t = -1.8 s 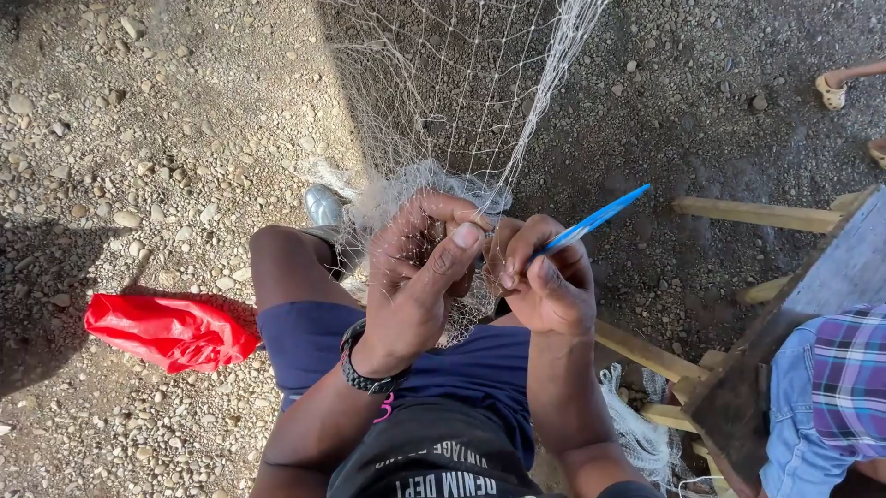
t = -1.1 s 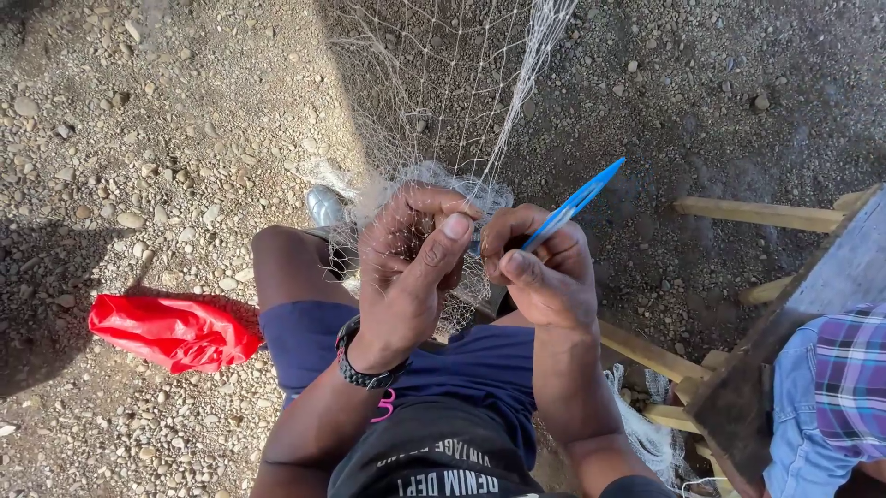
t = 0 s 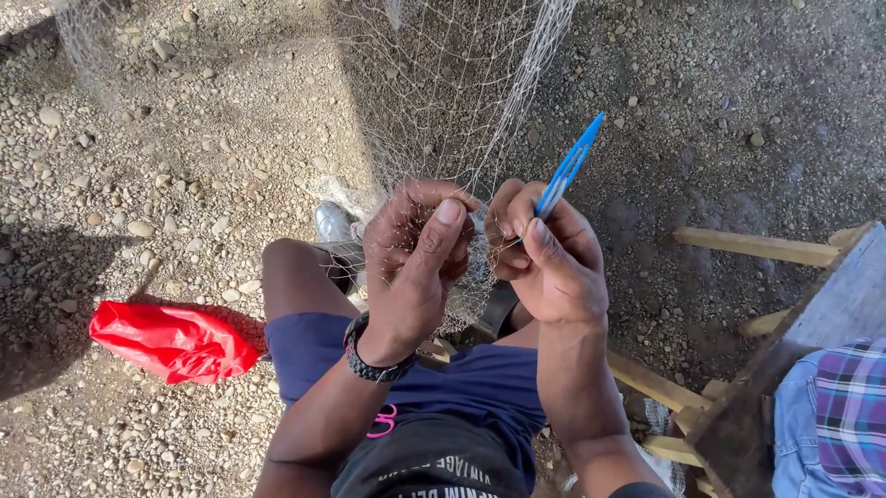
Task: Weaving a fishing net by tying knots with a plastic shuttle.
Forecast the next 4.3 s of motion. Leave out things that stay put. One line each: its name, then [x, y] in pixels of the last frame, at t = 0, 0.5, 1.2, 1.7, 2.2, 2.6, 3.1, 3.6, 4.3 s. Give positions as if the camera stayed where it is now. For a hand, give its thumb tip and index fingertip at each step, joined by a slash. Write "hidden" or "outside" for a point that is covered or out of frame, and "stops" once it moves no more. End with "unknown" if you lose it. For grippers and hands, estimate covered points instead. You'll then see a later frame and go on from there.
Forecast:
blue plastic netting shuttle: [566, 172] [568, 173] [564, 182] [548, 194] [535, 198] [536, 199] [522, 220] [508, 221] [480, 226]
left hand: [453, 201]/[473, 198] [452, 205]/[471, 202] [455, 205]/[474, 202] [487, 217]/[488, 195] [473, 216]/[483, 214] [490, 229]/[491, 218] [474, 228]/[479, 211] [478, 233]/[481, 213] [478, 222]/[472, 198]
right hand: [533, 218]/[522, 231] [531, 222]/[521, 232] [531, 232]/[520, 242] [518, 239]/[508, 245] [505, 240]/[498, 243] [504, 236]/[493, 240] [539, 218]/[513, 193] [519, 217]/[501, 199] [476, 233]/[462, 194]

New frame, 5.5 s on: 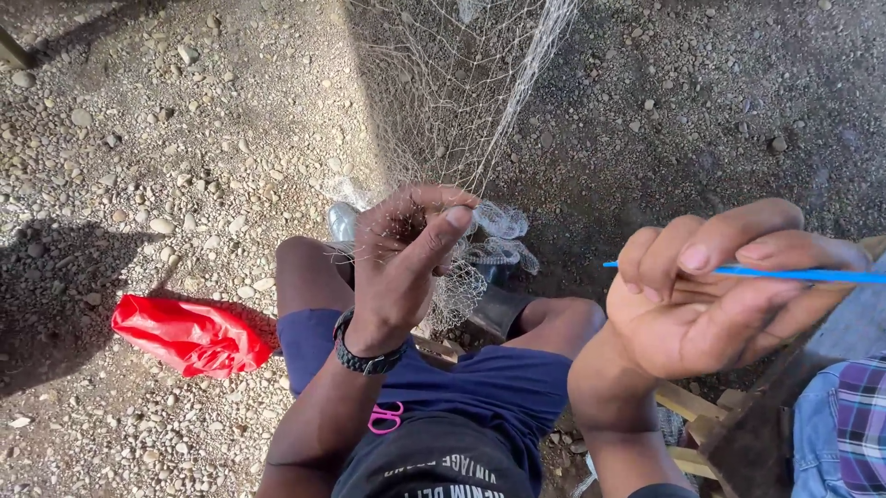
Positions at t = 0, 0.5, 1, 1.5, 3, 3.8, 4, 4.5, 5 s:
blue plastic netting shuttle: [768, 273] [624, 223] [762, 171] [770, 175] [760, 193] [752, 197] [662, 184] [503, 205] [484, 208]
left hand: [462, 213]/[474, 209] [477, 241]/[483, 234] [448, 251]/[453, 236] [440, 247]/[453, 236] [419, 231]/[448, 226] [454, 237]/[449, 222] [462, 232]/[458, 224] [470, 239]/[467, 228] [490, 226]/[485, 213]
right hand: [793, 288]/[755, 267] [582, 234]/[585, 191] [677, 148]/[687, 144] [684, 153]/[696, 148] [685, 170]/[696, 163] [681, 177]/[688, 174] [683, 192]/[633, 165] [517, 196]/[516, 187] [513, 240]/[503, 209]

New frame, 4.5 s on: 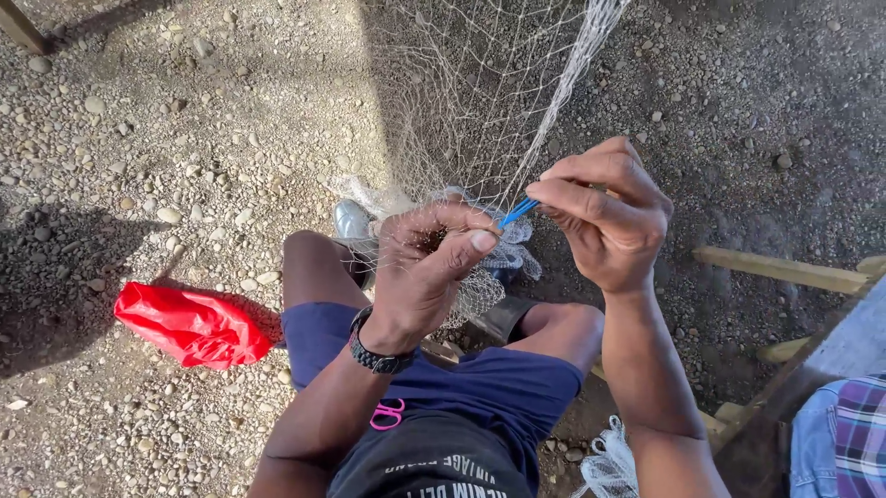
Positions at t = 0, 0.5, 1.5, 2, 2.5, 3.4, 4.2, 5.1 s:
blue plastic netting shuttle: [523, 209] [509, 211] [562, 234] [591, 186] [596, 291] [680, 452] [366, 414] [543, 265]
white mesh fishing net: [468, 134] [475, 138] [486, 141] [494, 144] [483, 145] [475, 158] [503, 175] [492, 170]
left hand: [491, 240]/[489, 229] [510, 229]/[506, 216] [507, 234]/[510, 223] [510, 242]/[512, 230] [495, 260]/[498, 237] [404, 243]/[470, 241] [508, 281]/[498, 235] [510, 278]/[511, 278]
right hand: [538, 200]/[537, 192] [536, 243]/[527, 212] [569, 269]/[561, 236] [570, 211]/[568, 197] [589, 308]/[590, 302] [628, 412]/[614, 400] [360, 483]/[366, 323] [554, 264]/[549, 248]

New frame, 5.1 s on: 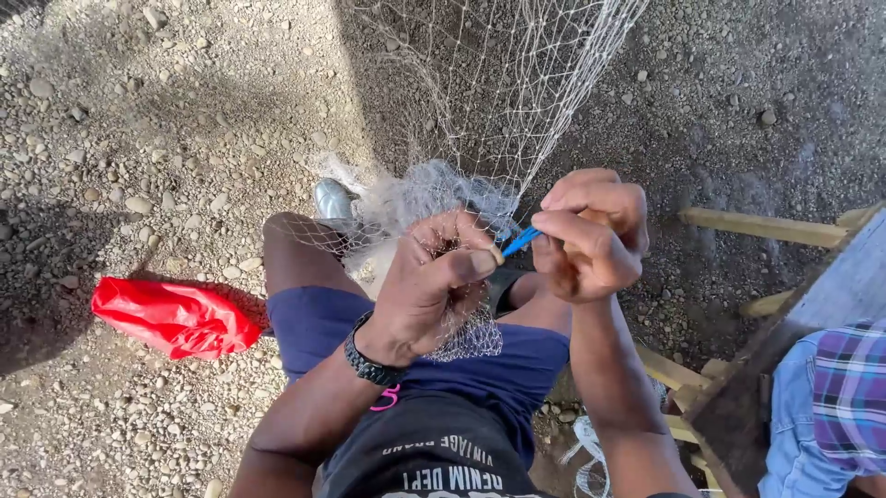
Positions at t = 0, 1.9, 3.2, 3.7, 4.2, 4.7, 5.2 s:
blue plastic netting shuttle: [526, 238] [625, 290] [600, 328] outside [509, 330] [495, 260] [514, 312]
white mesh fishing net: [468, 138] [460, 137] [439, 135] [444, 142] [449, 161] [455, 160] [471, 163]
left hand: [492, 254]/[493, 254] [420, 225]/[479, 237] [447, 222]/[458, 209] [391, 212]/[467, 244] [455, 265]/[468, 257] [461, 253]/[474, 250] [482, 259]/[490, 247]
right hand: [538, 236]/[532, 220] [612, 299]/[607, 267] [566, 308]/[551, 297] outside/[453, 446] [522, 328]/[496, 304] [511, 256]/[508, 236] [568, 348]/[538, 326]

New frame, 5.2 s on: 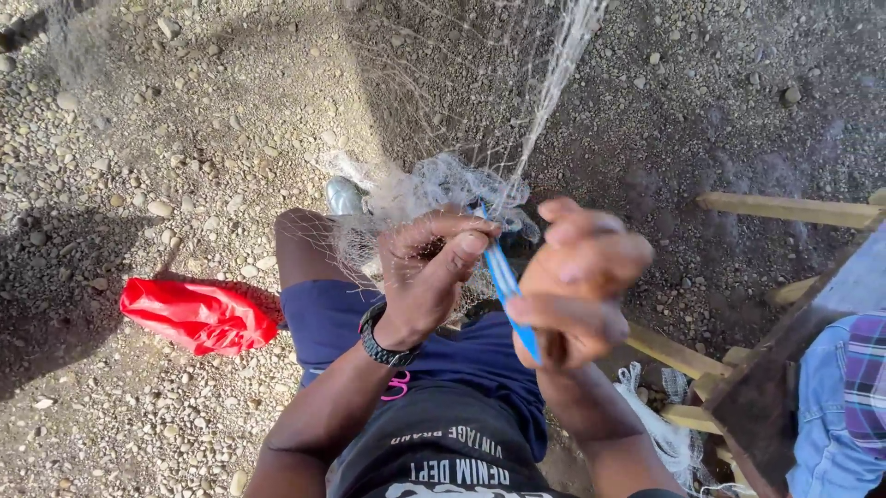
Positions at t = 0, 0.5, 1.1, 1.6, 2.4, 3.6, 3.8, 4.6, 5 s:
blue plastic netting shuttle: [507, 284] [628, 295] [713, 343] [617, 336] [662, 287] [476, 229] [471, 226] [467, 221] [469, 215]
white mesh fishing net: [464, 138] [466, 141] [465, 139] [476, 133] [456, 130] [411, 126] [415, 124] [415, 121] [427, 122]
left hand: [478, 235]/[486, 223] [485, 247]/[493, 230] [483, 237]/[489, 223] [497, 235]/[501, 229] [469, 221]/[474, 223] [417, 222]/[431, 217] [419, 216]/[433, 214] [428, 207]/[442, 209] [438, 207]/[454, 209]
right hand: [560, 317]/[531, 297] [591, 280]/[592, 236] [639, 284]/[642, 273] [626, 277]/[623, 270] [609, 254]/[609, 247] [485, 232]/[482, 217] [476, 224]/[475, 213] [473, 216]/[473, 207] [481, 226]/[487, 191]

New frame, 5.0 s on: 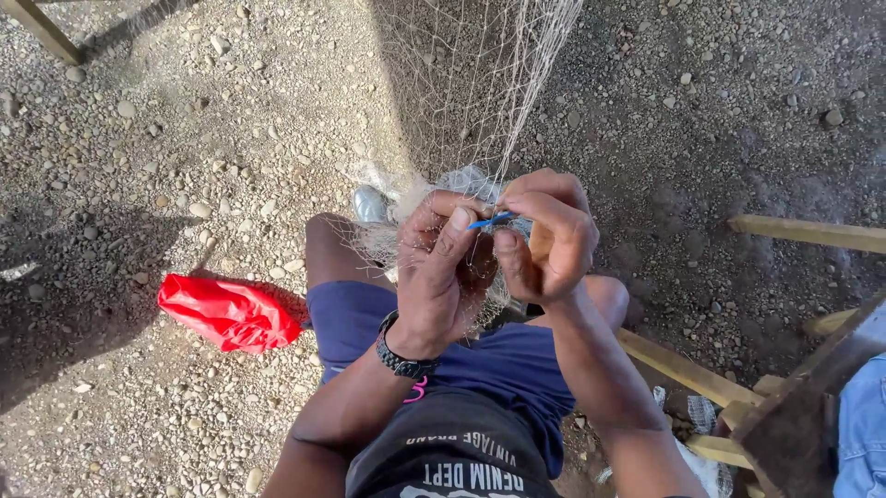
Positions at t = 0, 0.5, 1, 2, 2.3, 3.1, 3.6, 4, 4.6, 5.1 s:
blue plastic netting shuttle: [496, 220] [507, 308] [607, 255] [643, 342] [746, 355] [635, 328] [646, 288] [630, 285] [556, 250] [488, 222]
white mesh fishing net: [460, 134] [474, 132] [458, 137] [473, 152] [501, 154] [491, 137] [470, 133] [463, 144] [466, 145] [452, 142]
left hand: [466, 213]/[481, 216] [483, 231]/[495, 214] [469, 230]/[473, 208] [489, 238]/[496, 227] [530, 258]/[534, 246] [498, 217]/[505, 217] [487, 229]/[477, 213] [493, 238]/[481, 219] [495, 224]/[491, 217] [470, 238]/[465, 222]
right hand: [506, 231]/[513, 199] [488, 337]/[503, 362] [599, 265]/[566, 253] [604, 324]/[599, 319] [660, 307]/[664, 304] [636, 266]/[633, 262] [610, 254]/[604, 253] [593, 254]/[590, 253] [524, 250]/[516, 255] [447, 307]/[445, 297]

